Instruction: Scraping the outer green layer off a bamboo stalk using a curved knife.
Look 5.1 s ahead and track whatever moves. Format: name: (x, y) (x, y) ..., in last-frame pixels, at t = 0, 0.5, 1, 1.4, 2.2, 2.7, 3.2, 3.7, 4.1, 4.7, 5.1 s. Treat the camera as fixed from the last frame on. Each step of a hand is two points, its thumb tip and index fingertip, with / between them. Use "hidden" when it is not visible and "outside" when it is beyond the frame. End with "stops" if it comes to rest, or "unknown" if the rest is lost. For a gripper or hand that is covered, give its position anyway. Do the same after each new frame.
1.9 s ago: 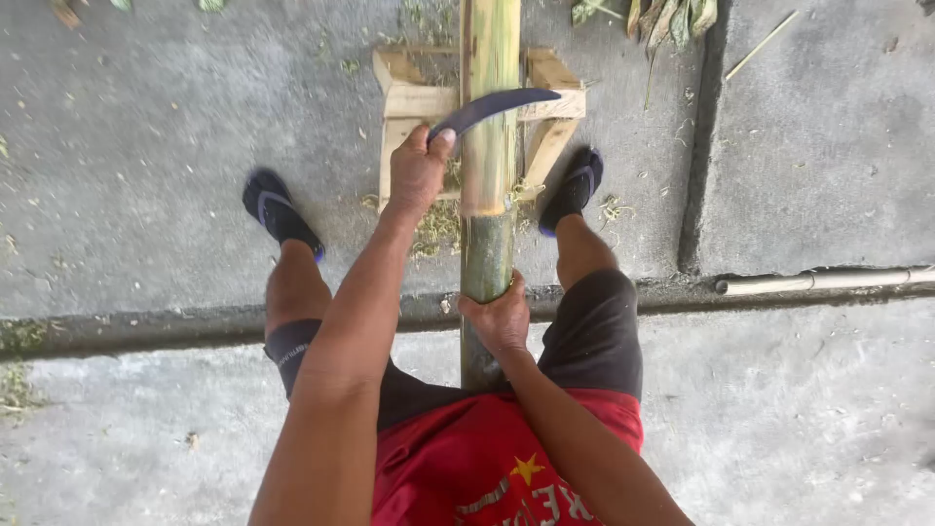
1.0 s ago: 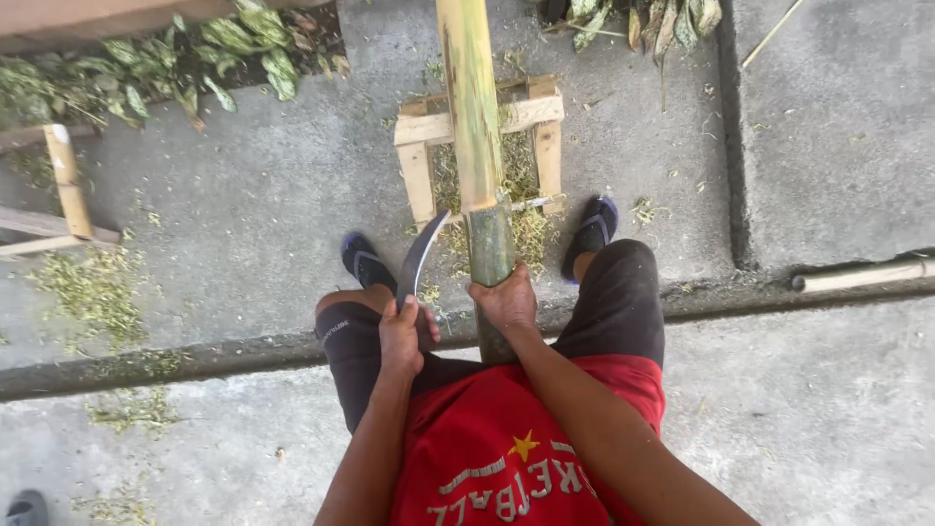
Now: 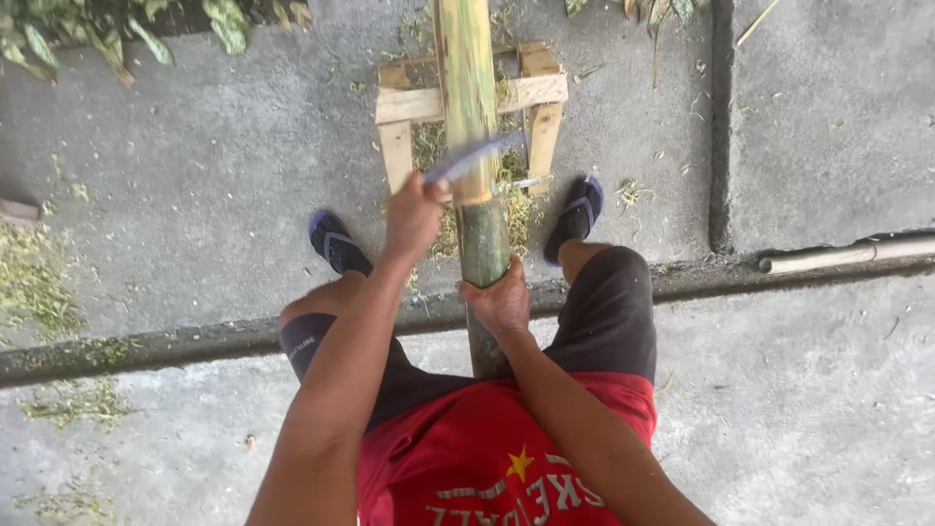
curved knife: (462, 158) (461, 151) (453, 147) (495, 200) (470, 157) (476, 162) (474, 161) (463, 156) (500, 219) (482, 159) (489, 174)
bamboo stalk: (473, 175) (479, 178) (474, 178) (476, 180) (480, 188) (478, 190) (483, 189) stops
left hand: (454, 194)/(449, 205) (458, 195)/(448, 202) (445, 193)/(447, 196) (471, 210)/(466, 212) (451, 191)/(450, 203) (450, 190)/(452, 197) (450, 185)/(449, 195) (441, 185)/(442, 200) (480, 238)/(474, 245) (454, 183)/(446, 193) (469, 206)/(459, 210)

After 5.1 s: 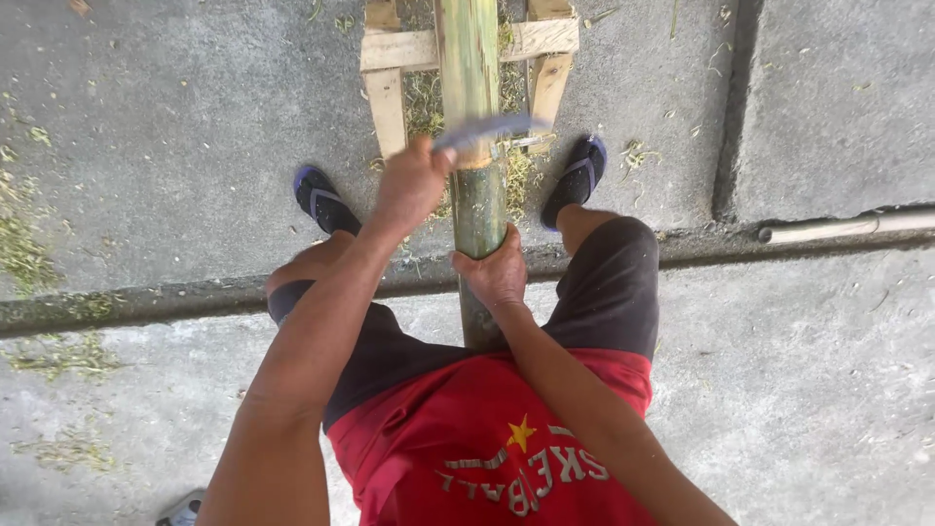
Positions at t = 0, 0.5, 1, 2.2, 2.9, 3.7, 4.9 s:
curved knife: (479, 130) (479, 139) (469, 114) (487, 168) (487, 144) (471, 157) (377, 177)
bamboo stalk: (475, 152) (478, 159) (481, 149) (479, 141) stops
left hand: (457, 165)/(446, 169) (469, 174)/(466, 169) (446, 151)/(446, 164) (450, 172)/(452, 188) (460, 153)/(450, 171) (440, 176)/(435, 188) (379, 216)/(381, 229)
right hand: (455, 255)/(508, 222) (454, 256)/(512, 222) (460, 258)/(522, 226) (455, 254)/(516, 220) (461, 251)/(519, 218) (460, 247)/(520, 215) (461, 225)/(483, 191)

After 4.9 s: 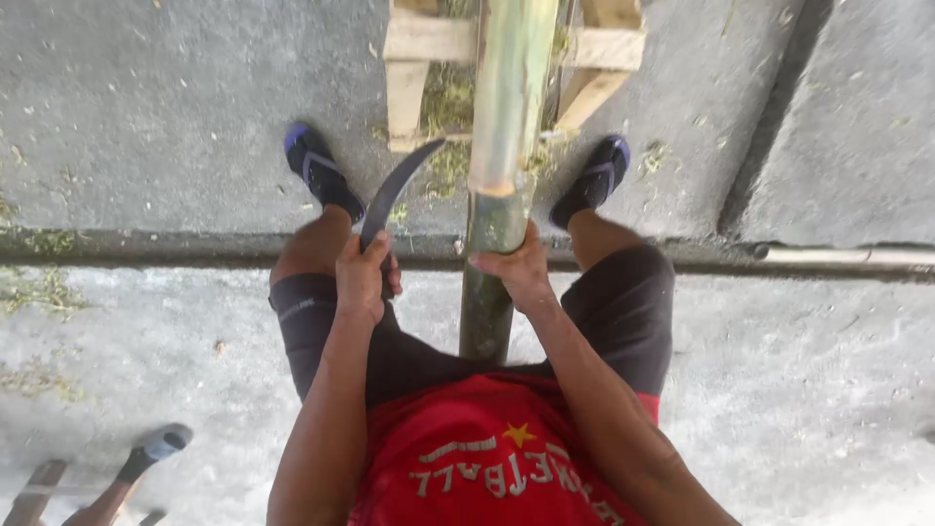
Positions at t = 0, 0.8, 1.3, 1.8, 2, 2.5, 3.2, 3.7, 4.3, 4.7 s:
curved knife: (387, 194) (398, 203) (398, 203) (392, 203) (389, 191) (476, 50) outside (516, 21) (509, 138) (509, 127)
bamboo stalk: (501, 164) (502, 146) (505, 154) (510, 153) (504, 156) (500, 158) (503, 167) (506, 172) (498, 174) (515, 184)
left hand: (387, 237)/(387, 250) (397, 243)/(394, 252) (400, 242)/(396, 254) (396, 240)/(395, 249) (389, 238)/(390, 247) (446, 95)/(443, 113) (462, 33)/(451, 44) (475, 40)/(464, 45) (479, 163)/(468, 169) (481, 142)/(467, 157)
right hand: (474, 258)/(497, 220) (469, 234)/(535, 193) (532, 169)/(530, 171) (459, 271)/(533, 243) (462, 278)/(529, 249) (460, 278)/(517, 245) (464, 286)/(521, 251) (468, 284)/(522, 249) (468, 281)/(527, 245) (557, 125)/(576, 100)

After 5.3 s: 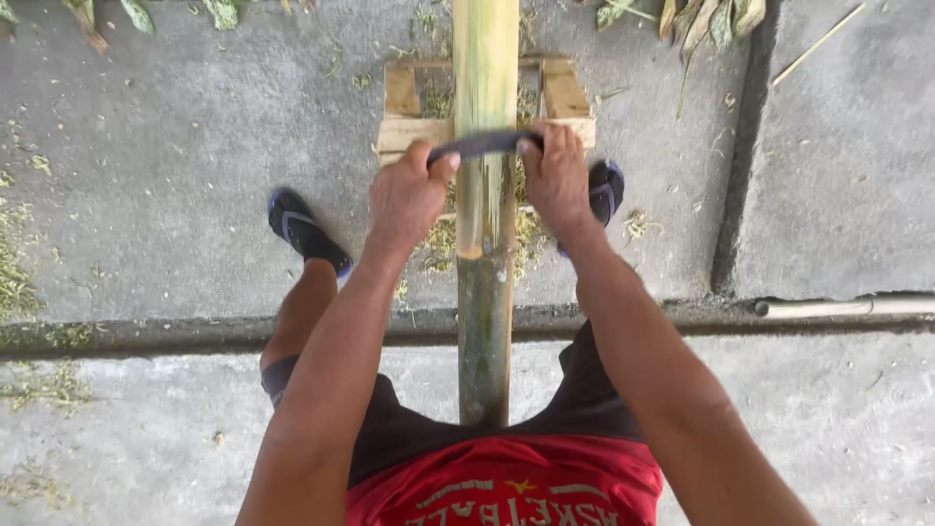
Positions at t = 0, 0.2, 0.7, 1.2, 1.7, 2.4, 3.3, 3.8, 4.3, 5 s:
curved knife: (476, 143) (474, 114) (444, 151) (441, 186) (446, 237) (445, 150) (444, 210) (447, 223) (445, 208) (438, 212)
left hand: (453, 157)/(438, 164) (450, 128)/(442, 145) (419, 181)/(418, 192) (416, 213)/(408, 216) (421, 261)/(410, 263) (416, 184)/(406, 183) (415, 241)/(399, 244) (413, 256)/(402, 254) (412, 242)/(397, 249) (408, 247)/(400, 252)
right hand: (523, 139)/(529, 136) (525, 104)/(530, 99) (505, 124)/(504, 119) (507, 166)/(506, 163) (508, 224)/(510, 217) (529, 122)/(522, 133) (507, 196)/(511, 191) (522, 200)/(516, 210) (517, 175)/(514, 189) (515, 188)/(510, 195)

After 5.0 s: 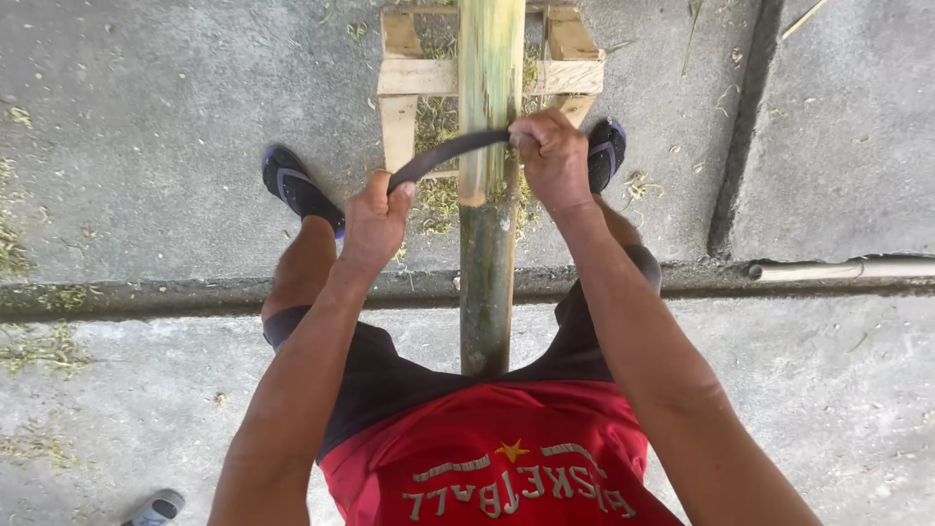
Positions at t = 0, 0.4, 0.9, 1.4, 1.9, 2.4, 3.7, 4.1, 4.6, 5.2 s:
curved knife: (441, 150) (438, 161) (446, 174) (449, 195) (440, 117) (437, 113) (434, 195) (440, 116) (434, 153) (430, 204)
left hand: (411, 186)/(402, 193) (407, 192)/(395, 198) (414, 203)/(403, 201) (415, 222)/(401, 226) (413, 142)/(408, 164) (416, 144)/(409, 160) (410, 215)/(398, 220) (410, 139)/(401, 155) (407, 175)/(394, 189) (409, 221)/(401, 232)
right hand: (521, 126)/(515, 133) (519, 137)/(512, 148) (525, 155)/(521, 162) (524, 187)/(523, 183) (522, 90)/(521, 95) (515, 80)/(513, 89) (513, 187)/(512, 185) (523, 97)/(521, 101) (517, 135)/(512, 141) (502, 192)/(501, 190)

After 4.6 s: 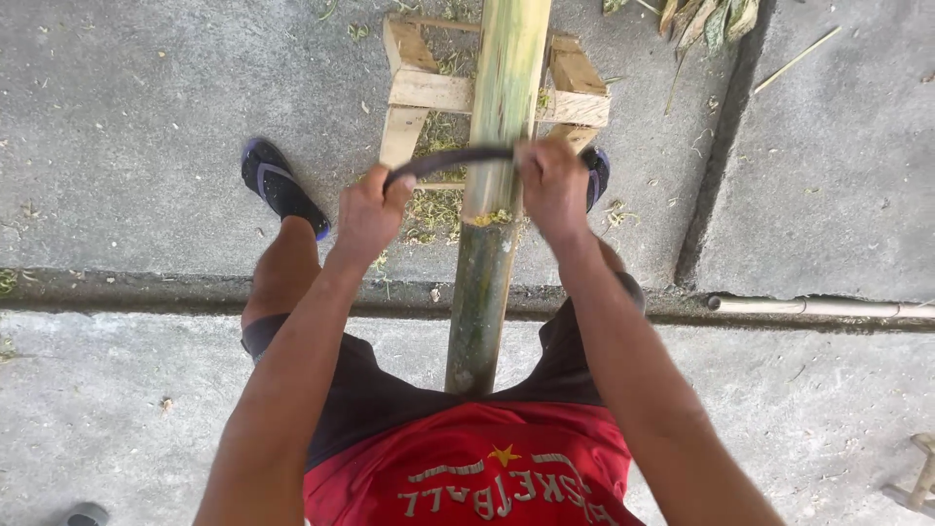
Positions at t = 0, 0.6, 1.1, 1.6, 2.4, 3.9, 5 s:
curved knife: (441, 159) (436, 209) (452, 81) (449, 179) (441, 205) (483, 184) (502, 185)
left hand: (411, 179)/(395, 192) (410, 226)/(399, 236) (426, 105)/(408, 118) (419, 194)/(403, 202) (416, 225)/(402, 231) (455, 193)/(443, 190) (472, 191)/(462, 192)
right hand: (526, 150)/(521, 155) (514, 204)/(512, 202) (536, 63)/(533, 68) (527, 166)/(525, 172) (517, 198)/(517, 196) (450, 280)/(496, 262) (449, 278)/(500, 257)

